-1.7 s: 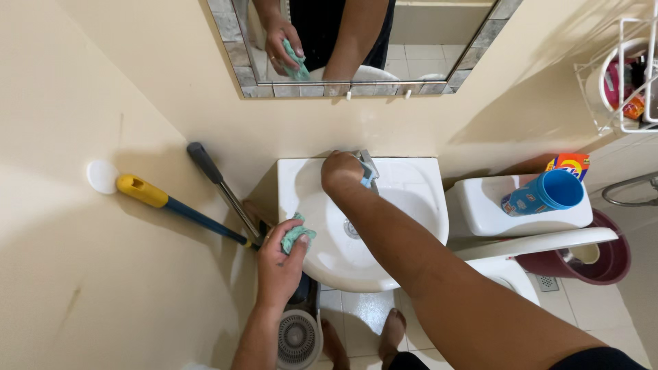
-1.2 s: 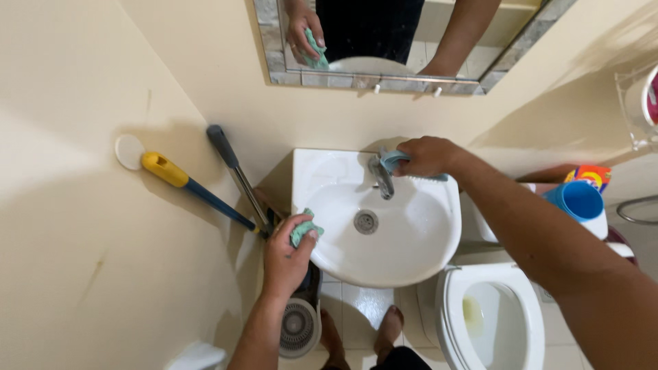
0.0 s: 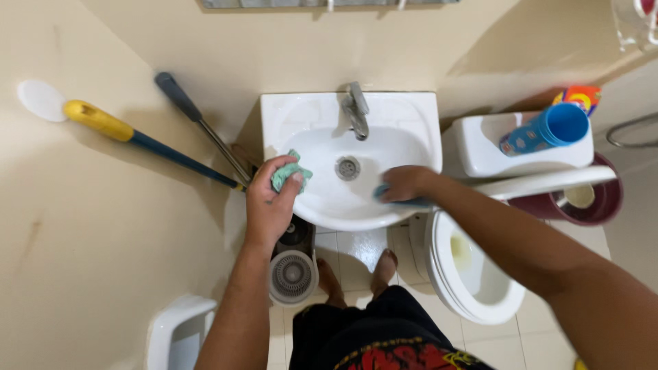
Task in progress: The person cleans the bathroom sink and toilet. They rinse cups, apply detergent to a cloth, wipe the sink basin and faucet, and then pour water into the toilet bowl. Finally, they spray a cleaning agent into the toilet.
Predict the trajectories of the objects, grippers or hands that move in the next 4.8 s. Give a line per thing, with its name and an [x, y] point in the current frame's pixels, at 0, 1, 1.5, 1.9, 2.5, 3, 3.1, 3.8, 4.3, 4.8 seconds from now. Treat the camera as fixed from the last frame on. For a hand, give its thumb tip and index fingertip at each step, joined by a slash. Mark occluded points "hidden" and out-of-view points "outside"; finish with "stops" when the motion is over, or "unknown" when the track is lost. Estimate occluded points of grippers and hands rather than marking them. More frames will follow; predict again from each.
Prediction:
green cloth: [290, 175] [257, 173] [255, 181] [261, 173] [276, 167] [302, 148] [321, 144] [343, 153] [310, 156] [294, 188]
light blue scrub brush: [401, 198] [281, 143] [315, 102] [318, 102] [317, 108] [433, 130] [417, 112] [412, 198] [407, 181] [317, 190]
left hand: [300, 180]/[299, 167] [263, 171]/[259, 157] [261, 176]/[257, 163] [269, 168]/[265, 156] [280, 157]/[278, 144] [308, 145]/[308, 132] [327, 142]/[326, 130] [348, 152]/[349, 141] [319, 159]/[319, 145] [298, 188]/[298, 174]
right hand: [381, 207]/[386, 195] [286, 155]/[291, 143] [306, 112]/[311, 88] [320, 112]/[325, 85] [320, 123]/[322, 96] [436, 146]/[437, 126] [419, 122]/[418, 97] [414, 205]/[412, 195] [371, 181]/[377, 177] [301, 180]/[302, 171]

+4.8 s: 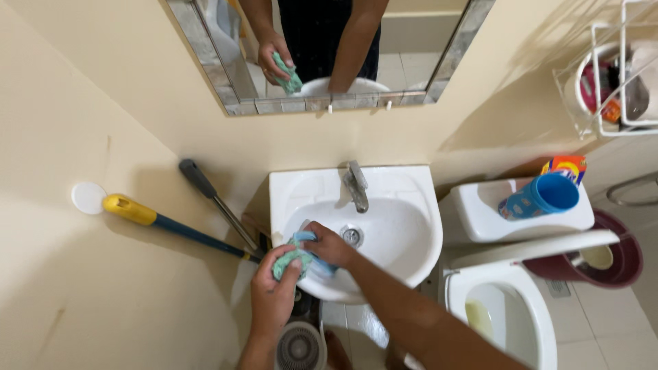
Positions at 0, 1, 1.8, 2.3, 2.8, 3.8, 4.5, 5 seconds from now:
green cloth: [292, 261] [324, 267] [321, 258] [319, 256] [397, 242] [544, 227] [478, 253] [555, 274]
light blue scrub brush: [316, 256] [404, 176] [384, 179] [378, 166] [401, 168] stops
stacked blue plastic cups: [542, 195] [542, 195] [542, 195] [542, 195] [542, 195] [450, 177] [306, 157] [345, 155]
left hand: [296, 260]/[295, 246] [332, 271]/[326, 256] [332, 266]/[326, 250] [329, 263]/[326, 248] [403, 249]/[393, 228] [432, 205]/[419, 190] [308, 180]/[291, 175] [445, 209]/[438, 206]
right hand: [299, 247]/[299, 238] [400, 186]/[399, 168] [387, 192]/[385, 172] [375, 175]/[365, 160] [445, 228]/[432, 220] [559, 217]/[530, 207] [485, 243]/[466, 234] [570, 266]/[541, 253]

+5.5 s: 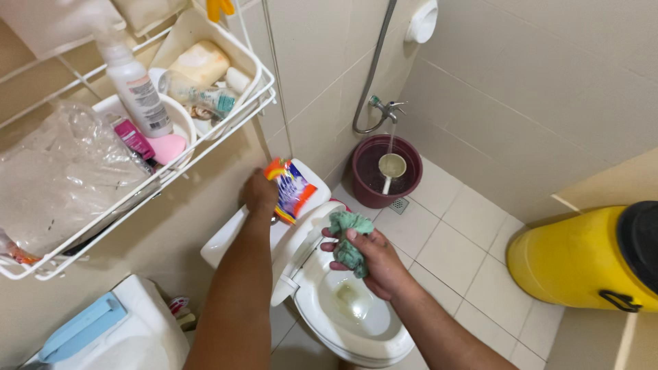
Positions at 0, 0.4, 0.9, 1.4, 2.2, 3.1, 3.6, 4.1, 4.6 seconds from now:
green cloth: [351, 241] [371, 239] [351, 245] [368, 259] [505, 292] [595, 237] [482, 113] [448, 107] [431, 107]
orange Tide detergent sachet: [290, 190] [280, 223] outside [156, 48] [285, 91] hidden hidden hidden hidden
cream plastic water dipper: [392, 165] [392, 165] [392, 165] [392, 165] [392, 165] [392, 165] [392, 165] [402, 158] [407, 177]
chrome tap lever: [398, 105] [398, 105] [398, 105] [398, 105] [398, 105] [398, 105] [398, 105] [398, 105] [411, 109]
left hand: [276, 178]/[265, 173] [247, 215]/[248, 209] outside [88, 22]/outside [354, 240]/[350, 238] [388, 188]/[387, 187] [418, 139]/[417, 141] [404, 163]/[400, 172] [411, 188]/[417, 198]
right hand: [351, 230]/[336, 223] [378, 221]/[358, 218] [359, 228]/[337, 220] [378, 243]/[357, 232] [522, 282]/[493, 270] [602, 220]/[578, 219] [484, 104]/[473, 106] [449, 102]/[440, 104] [430, 111]/[421, 108]

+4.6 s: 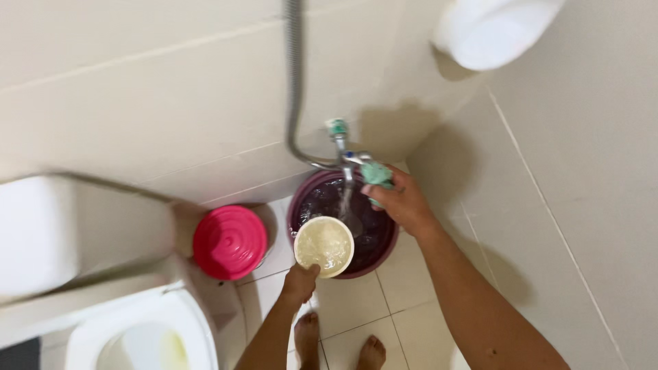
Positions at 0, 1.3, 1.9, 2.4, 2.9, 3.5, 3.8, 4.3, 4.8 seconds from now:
green cloth: [376, 180] outside [325, 359] [541, 344] [460, 289] [399, 326] [347, 362] outside outside
cream plastic water dipper: [324, 247] outside [183, 364] [330, 226] [361, 235] [252, 286] outside outside outside
left hand: [314, 267]/[311, 285] outside outside [322, 265]/[312, 251] [354, 254]/[343, 243] [254, 355]/[259, 351] outside outside outside
right hand: [364, 187]/[362, 171] outside/[257, 358] [313, 356]/[311, 332] [540, 343]/[530, 322] [456, 290]/[455, 257] [394, 328]/[380, 290] [341, 365]/[327, 322] outside outside

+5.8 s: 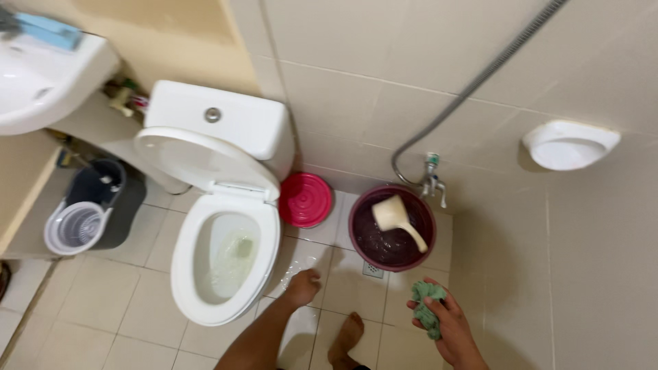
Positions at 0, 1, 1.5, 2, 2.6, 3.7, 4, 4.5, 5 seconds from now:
green cloth: [428, 305] [78, 226] outside [27, 117] [128, 146] outside outside [85, 26] [199, 49]
white spray bottle with green trigger head: hidden hidden hidden hidden [149, 97] outside outside outside outside
left hand: [319, 283]/[319, 276] [33, 229]/[40, 233] outside [77, 117]/[85, 114] [158, 103]/[157, 97] outside outside outside outside
right hand: [425, 296]/[424, 280] [89, 221]/[99, 201] outside [33, 116]/[47, 109] [130, 144]/[139, 137] outside outside [97, 25]/[114, 10] [205, 58]/[214, 45]

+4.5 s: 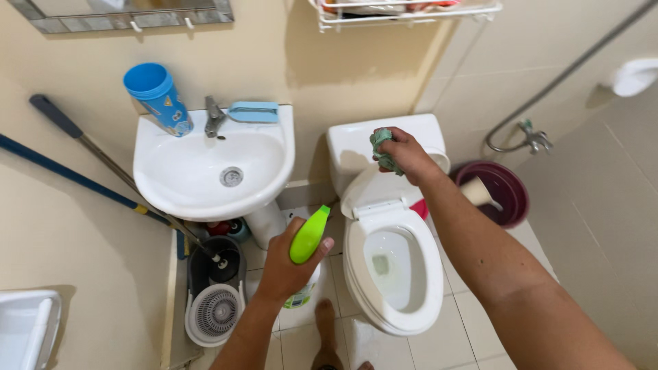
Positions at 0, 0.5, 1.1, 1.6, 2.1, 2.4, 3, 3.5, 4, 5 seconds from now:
green cloth: [385, 149] [359, 145] [376, 154] stops
white spray bottle with green trigger head: [306, 253] [309, 184] [401, 214] [489, 285] [495, 301] [473, 302] [432, 328] [379, 311] [385, 311] [399, 312]
left hand: [331, 241]/[315, 234] [324, 175]/[315, 172] [417, 216]/[408, 201] [493, 275]/[490, 258] [504, 290]/[501, 275] [491, 299]/[486, 281] [437, 339]/[437, 309] [392, 306]/[386, 292] [401, 302]/[397, 289] [415, 309]/[412, 294]
right hand: [380, 146]/[374, 133] [360, 149]/[360, 137] [425, 197]/[408, 195] [503, 249]/[485, 246] [515, 261]/[493, 254] [492, 269]/[471, 266] [447, 301]/[438, 307] [461, 343]/[451, 346] [452, 353]/[441, 354] [459, 307]/[454, 306]

